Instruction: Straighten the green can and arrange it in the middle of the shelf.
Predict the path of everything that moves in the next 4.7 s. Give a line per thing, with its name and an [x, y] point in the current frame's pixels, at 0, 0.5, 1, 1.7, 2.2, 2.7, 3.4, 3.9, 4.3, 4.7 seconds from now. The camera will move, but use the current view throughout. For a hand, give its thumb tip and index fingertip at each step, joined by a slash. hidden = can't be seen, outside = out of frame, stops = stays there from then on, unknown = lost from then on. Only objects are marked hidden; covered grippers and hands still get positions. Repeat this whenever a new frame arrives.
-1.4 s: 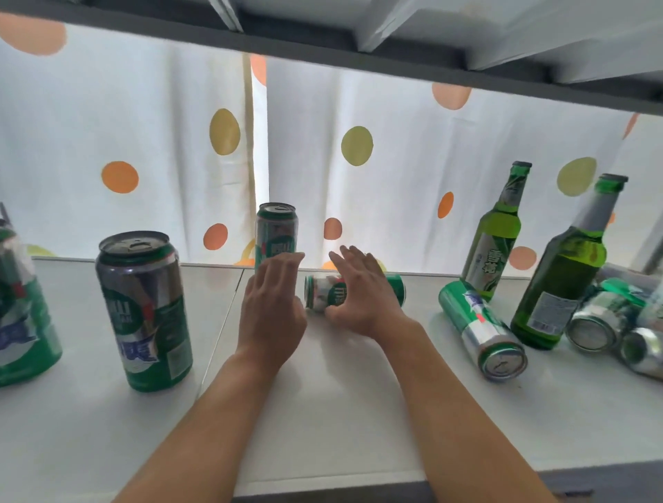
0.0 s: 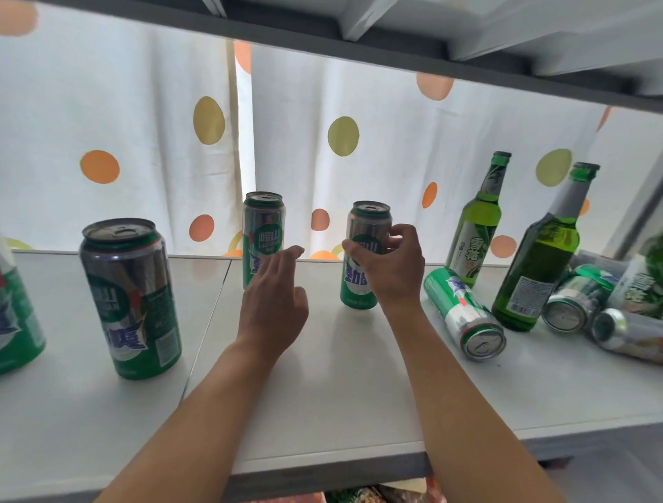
tall green and silver beer can: [464, 312] [464, 312] [464, 312] [480, 309] [466, 306] [468, 280] [458, 279] stops
left hand: [289, 291]/[299, 251] [301, 300]/[311, 250] [351, 322]/[376, 272] [516, 348]/[471, 293] [508, 346]/[456, 306] [497, 272]/[456, 263] [497, 241]/[451, 243] [475, 260]/[435, 244] [517, 315]/[496, 257] [643, 339]/[640, 276]
right hand: [344, 241]/[384, 231] [347, 243]/[383, 233] [456, 254]/[466, 249] [525, 290]/[519, 279] [522, 303]/[518, 301] [531, 295]/[531, 297] [500, 307]/[488, 274] [504, 315]/[495, 269] [537, 318]/[534, 277] [652, 354]/[648, 307]

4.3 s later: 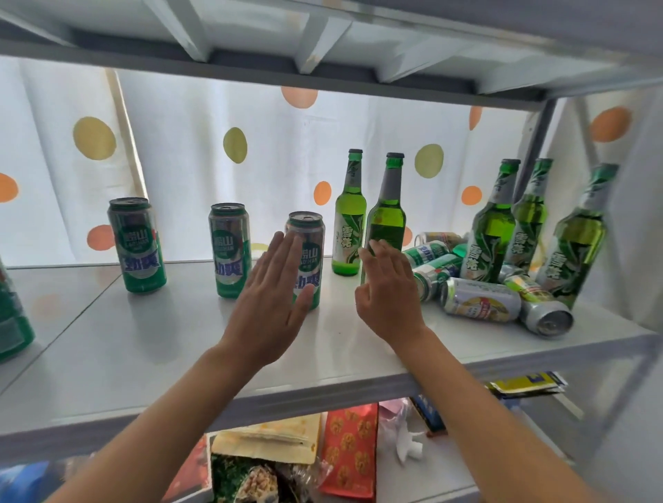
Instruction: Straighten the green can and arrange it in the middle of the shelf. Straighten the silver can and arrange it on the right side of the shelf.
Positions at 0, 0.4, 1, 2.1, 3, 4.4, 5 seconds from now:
short silver can with yellow label: [481, 301] [481, 301] [481, 301] [474, 292] [434, 292] [426, 299] [430, 303]
short silver can with yellow label: [538, 304] [538, 304] [538, 304] [538, 304] [538, 304] [533, 296] [547, 275]
left hand: [310, 282]/[297, 235] [404, 292]/[402, 241] [473, 306]/[472, 261] [470, 312]/[464, 288] [447, 321]/[425, 286] [450, 331]/[399, 254] [444, 295]/[436, 270]
right hand: [370, 289]/[365, 254] [446, 308]/[445, 270] [537, 319]/[539, 282] [523, 314]/[525, 285] [484, 312]/[467, 275] [515, 301]/[561, 308] [530, 282]/[569, 260]

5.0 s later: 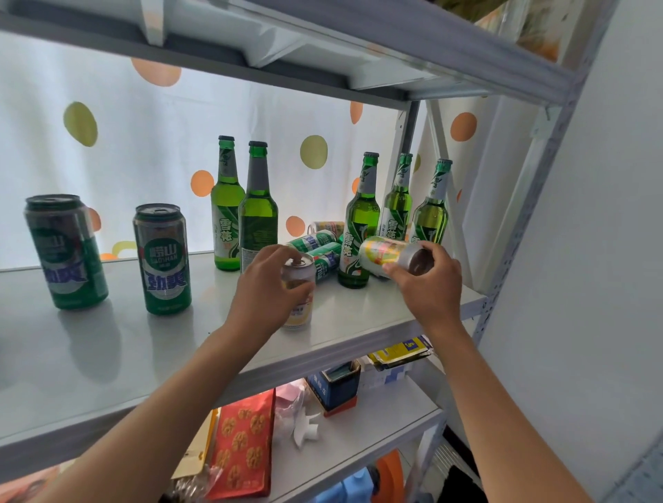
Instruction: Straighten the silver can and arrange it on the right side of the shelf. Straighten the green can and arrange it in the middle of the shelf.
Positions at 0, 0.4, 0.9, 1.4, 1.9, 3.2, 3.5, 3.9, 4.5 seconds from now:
short silver can with yellow label: [297, 291] [270, 297] [203, 301] [191, 303] stops
short silver can with yellow label: [394, 257] [348, 268] [274, 286] [252, 300] hidden [251, 295] stops
tall green and silver beer can: [325, 260] [325, 260] [325, 260] [325, 260] [325, 260] [327, 265] [330, 263] [324, 268] [309, 278]
left hand: [310, 282]/[302, 259] [282, 285]/[276, 264] [209, 289]/[204, 272] [206, 258]/[213, 257] [312, 263]/[314, 240] [322, 283]/[312, 266] [315, 267]/[315, 251] [308, 248]/[319, 237] [301, 236]/[327, 237]
right hand: [385, 264]/[416, 243] [346, 256]/[376, 235] [275, 280]/[282, 248] [256, 301]/[256, 261] [337, 289]/[336, 253] [385, 298]/[380, 275] [383, 298]/[380, 275] [382, 293]/[382, 264] [368, 282]/[367, 255]

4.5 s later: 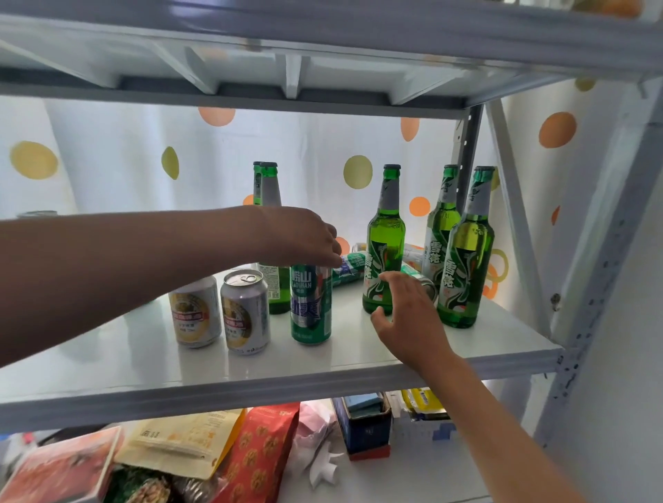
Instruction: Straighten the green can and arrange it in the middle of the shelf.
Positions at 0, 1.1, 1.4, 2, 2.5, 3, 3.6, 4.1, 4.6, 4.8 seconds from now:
tall green and silver beer can: [349, 268] [324, 273] [317, 274] [320, 238] [311, 201] [310, 170] [310, 162] [304, 173] [303, 215] [302, 227]
left hand: [300, 253]/[332, 256] [273, 205]/[284, 163] [285, 192]/[295, 161] [282, 186]/[291, 162] [274, 157]/[283, 162] [270, 158]/[264, 150] [283, 152]/[280, 138] [291, 156]/[294, 141] [303, 198]/[312, 186] [304, 210]/[309, 198]
right hand: [378, 309]/[380, 278] [317, 251]/[307, 236] [321, 267]/[316, 268] [308, 247]/[313, 226] [305, 186]/[319, 189] [329, 158]/[329, 169] [332, 164]/[327, 183] [326, 185]/[325, 204] [330, 213]/[339, 196] [332, 212]/[332, 191]

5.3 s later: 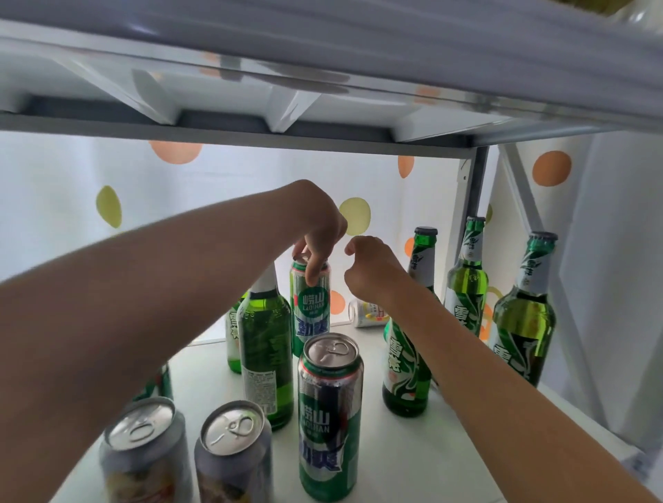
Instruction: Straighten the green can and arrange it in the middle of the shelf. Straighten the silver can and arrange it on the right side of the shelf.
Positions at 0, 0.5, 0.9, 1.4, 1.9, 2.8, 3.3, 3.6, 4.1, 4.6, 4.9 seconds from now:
tall green and silver beer can: [311, 305] [322, 319] [324, 314] [331, 311] stops
green glass beer bottle: [412, 323] [412, 323] [412, 323] [412, 323] [412, 323] [406, 317] [406, 318] [385, 321] [370, 331] [379, 336] [376, 341]
tall green and silver beer can: hidden [447, 378] [447, 378] [447, 378] [447, 378] hidden hidden [419, 352] [416, 353] [443, 373] [449, 379]
left hand: [311, 285]/[309, 262] [325, 306]/[332, 276] [329, 299]/[343, 272] [389, 250]/[396, 213] [466, 340]/[470, 294] [459, 249]/[427, 213] [440, 254]/[416, 231] [414, 240]/[392, 212] [399, 257]/[367, 223] [407, 255]/[383, 219] [408, 261]/[392, 234]
right hand: [354, 270]/[351, 251] [374, 275]/[363, 261] [404, 294]/[380, 268] [464, 300]/[446, 277] [458, 392]/[453, 361] [437, 383]/[445, 331] [442, 389]/[440, 347] [443, 388]/[441, 340] [418, 392]/[445, 346] [421, 333]/[473, 301] [426, 340]/[469, 308]

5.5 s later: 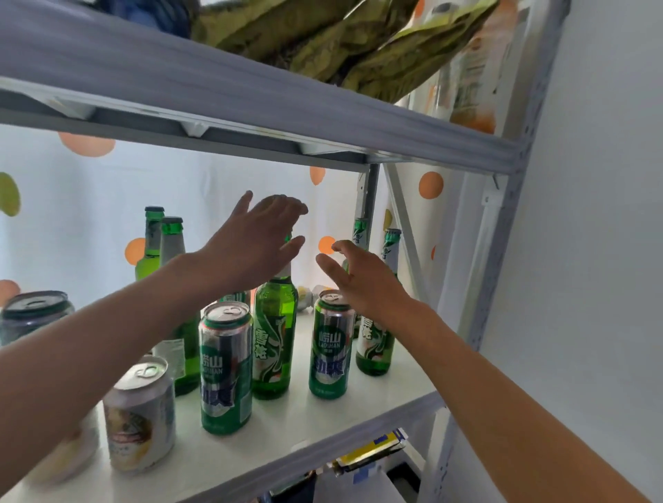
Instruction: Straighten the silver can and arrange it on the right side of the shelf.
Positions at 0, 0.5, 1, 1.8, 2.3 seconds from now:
left hand: [299, 236]/[301, 209] [301, 200]/[293, 206] [262, 211]/[260, 217] [263, 224]/[272, 224] [262, 224]/[270, 232]
right hand: [320, 255]/[331, 245] [306, 228]/[311, 230] [289, 251]/[293, 250] [294, 298]/[293, 292] [299, 305]/[300, 297]

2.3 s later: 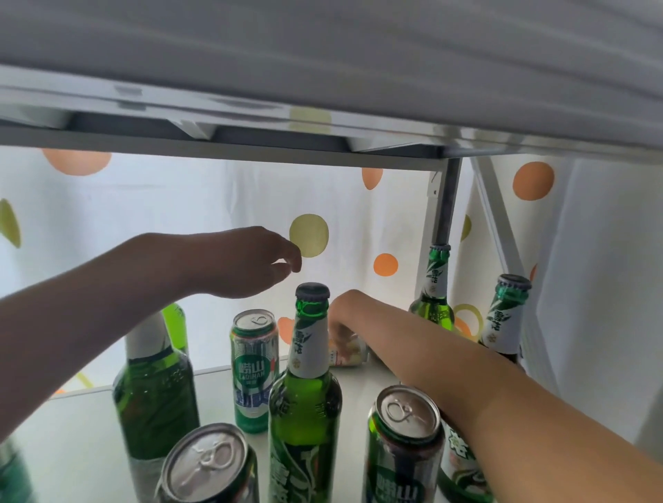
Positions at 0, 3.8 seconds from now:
short silver can with yellow label: [347, 349] [372, 349]
left hand: [291, 261]/[302, 272] [297, 294]/[291, 288]
right hand: [348, 358]/[349, 342] [386, 342]/[356, 328]

